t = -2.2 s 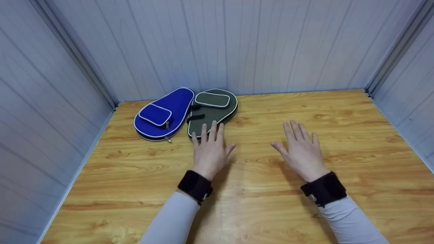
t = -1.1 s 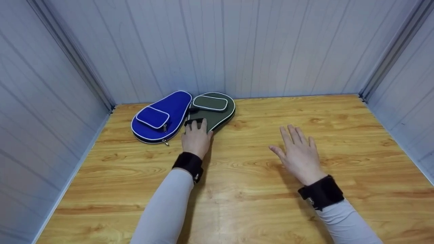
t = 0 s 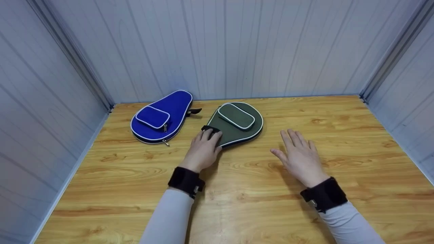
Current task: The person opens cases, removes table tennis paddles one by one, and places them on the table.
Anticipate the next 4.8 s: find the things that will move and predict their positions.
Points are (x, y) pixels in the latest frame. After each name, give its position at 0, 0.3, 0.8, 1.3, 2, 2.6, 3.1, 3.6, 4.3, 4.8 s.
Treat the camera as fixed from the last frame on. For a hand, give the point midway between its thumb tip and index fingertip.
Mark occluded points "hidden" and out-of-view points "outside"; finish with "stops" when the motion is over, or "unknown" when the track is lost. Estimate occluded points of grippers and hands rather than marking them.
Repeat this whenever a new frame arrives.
green paddle case: (231, 125) (236, 129) (250, 140) (255, 146) (254, 153) (253, 155) (249, 153) (251, 150) (250, 149) (250, 147)
left hand: (219, 138) (223, 142) (229, 149) (227, 151) (225, 149) (253, 149) (257, 158) (256, 156) (252, 155) (251, 152)
right hand: (275, 138) (274, 139) (274, 138) (274, 137) (267, 141) (265, 147) (267, 153) (280, 144) (277, 154) (282, 167)

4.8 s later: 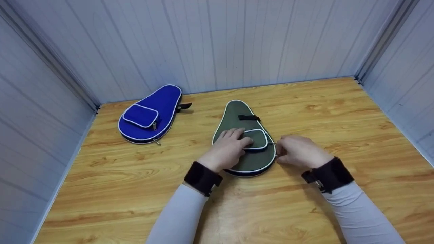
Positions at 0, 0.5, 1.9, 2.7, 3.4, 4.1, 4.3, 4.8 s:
left hand: (245, 145) (245, 144) (245, 144) (246, 144) (245, 143) (253, 154) (256, 155) unknown
right hand: (278, 158) (276, 154) (275, 163) (264, 175) (265, 171) (285, 145) stops

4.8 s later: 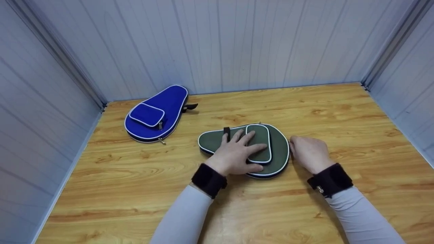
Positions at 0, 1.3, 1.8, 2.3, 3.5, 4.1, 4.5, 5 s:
green paddle case: (249, 149) (248, 149) (248, 149) (246, 146) (246, 143) (248, 139) stops
right hand: (291, 146) (291, 161) (293, 164) (287, 169) (279, 161) (287, 145) (287, 145) (285, 148)

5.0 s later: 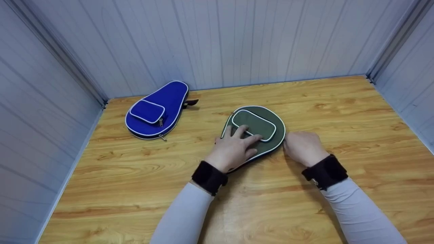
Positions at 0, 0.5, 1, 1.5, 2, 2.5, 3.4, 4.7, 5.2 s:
left hand: (257, 142) (257, 142) (257, 142) (257, 142) (260, 141) (267, 151) stops
right hand: (287, 144) (282, 148) (274, 155) (270, 159) (278, 148) (280, 134) (283, 142) (278, 163) (275, 171)

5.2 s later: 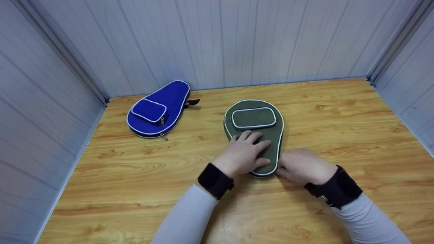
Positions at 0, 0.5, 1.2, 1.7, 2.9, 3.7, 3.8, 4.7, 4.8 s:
green paddle case: (255, 134) (255, 134) (247, 133) (239, 138) (239, 139) (240, 139) (239, 139) (250, 139) (252, 139)
right hand: (275, 171) (272, 173) (287, 160) (293, 148) (290, 159) (279, 170) (279, 170) (292, 149) (292, 147)

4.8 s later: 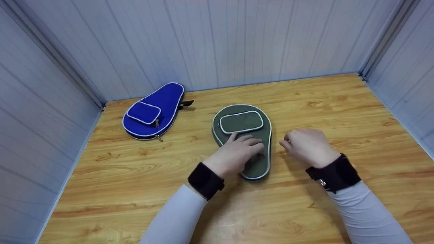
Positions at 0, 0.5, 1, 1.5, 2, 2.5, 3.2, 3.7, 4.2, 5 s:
green paddle case: (244, 138) (246, 136) (245, 136) (244, 135) (243, 135) (242, 133) (231, 138) (220, 140) (217, 141) (216, 141)
red table tennis paddle: hidden hidden hidden hidden hidden (252, 134) (252, 134) (252, 134) (252, 134) (242, 135)
left hand: (252, 152) (253, 149) (253, 141) (253, 138) (254, 137) (244, 131) (212, 135) (190, 139) (184, 142) (183, 143)
right hand: (283, 144) (277, 136) (279, 128) (277, 129) (276, 129) (272, 129) (268, 131) (264, 133) (255, 139) (243, 160)

